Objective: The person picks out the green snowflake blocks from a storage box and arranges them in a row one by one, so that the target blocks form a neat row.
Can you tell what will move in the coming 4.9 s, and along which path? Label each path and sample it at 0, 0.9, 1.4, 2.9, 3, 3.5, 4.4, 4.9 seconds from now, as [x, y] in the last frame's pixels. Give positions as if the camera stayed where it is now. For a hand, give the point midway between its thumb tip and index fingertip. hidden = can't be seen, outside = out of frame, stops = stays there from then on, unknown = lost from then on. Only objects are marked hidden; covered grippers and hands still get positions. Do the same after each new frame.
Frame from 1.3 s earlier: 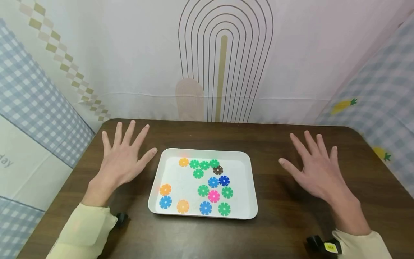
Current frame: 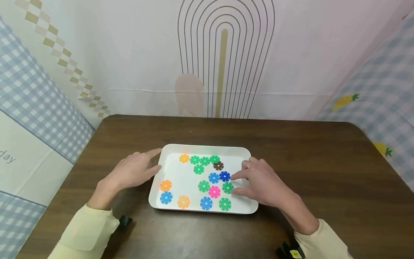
green snowflake block: [228, 188] [227, 188] [227, 187] [229, 187] [229, 186] [236, 173] [253, 158] [265, 156]
right hand: [233, 188] [230, 189] [231, 189] [231, 189] [231, 187] [239, 175] [256, 161] [267, 158]

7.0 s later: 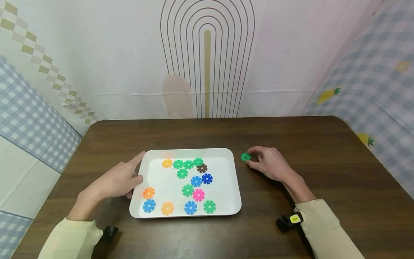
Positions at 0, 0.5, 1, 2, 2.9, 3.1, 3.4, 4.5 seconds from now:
right hand: [248, 157] [248, 157] [249, 153] [226, 178] [216, 198] [215, 198] [215, 199] [211, 205]

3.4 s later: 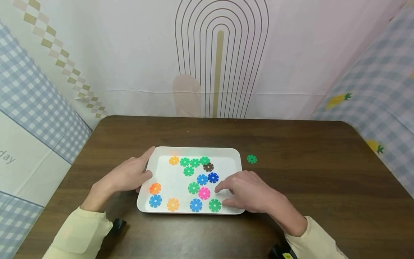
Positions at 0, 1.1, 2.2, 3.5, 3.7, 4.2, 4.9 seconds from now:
green snowflake block: [215, 205] [214, 205] [210, 199] [211, 199] [211, 198] [212, 202] [221, 172]
right hand: [221, 199] [216, 204] [213, 200] [215, 199] [216, 198] [219, 199] [228, 171]

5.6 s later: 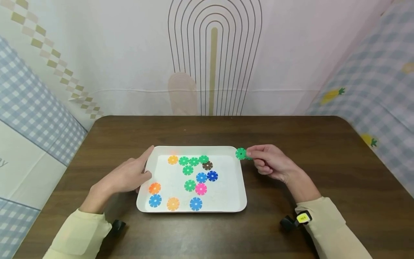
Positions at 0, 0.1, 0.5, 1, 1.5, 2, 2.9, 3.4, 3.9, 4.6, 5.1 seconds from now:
green snowflake block: [241, 154] [244, 154] [261, 153] [267, 151] [262, 153] [262, 154] stops
right hand: [247, 155] [250, 155] [266, 152] [273, 151] [268, 152] [268, 154] [267, 154] [263, 147] [247, 145] [221, 144] [212, 149]

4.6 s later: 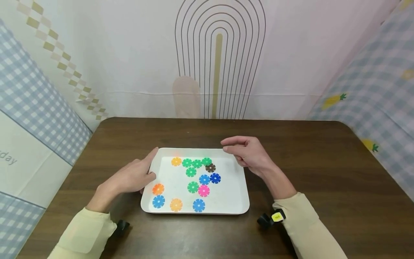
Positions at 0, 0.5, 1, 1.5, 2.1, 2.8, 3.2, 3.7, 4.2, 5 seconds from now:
green snowflake block: [207, 162] [207, 162] [207, 162] [207, 162] [206, 161] [204, 153] [211, 149] [228, 147] [240, 143] [261, 150]
right hand: [224, 146] [215, 152] [212, 157] [210, 162] [208, 162] [207, 155] [216, 151] [232, 149] [244, 144] [265, 151]

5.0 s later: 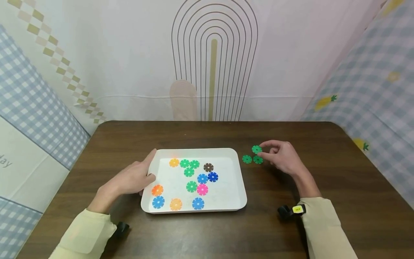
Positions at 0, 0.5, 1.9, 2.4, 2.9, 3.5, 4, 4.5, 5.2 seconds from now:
green snowflake block: [257, 150] [268, 155] [269, 159] stops
right hand: [260, 151] [271, 155] [273, 159] [273, 160] [274, 157] [267, 150] [242, 151] [213, 163] [196, 179]

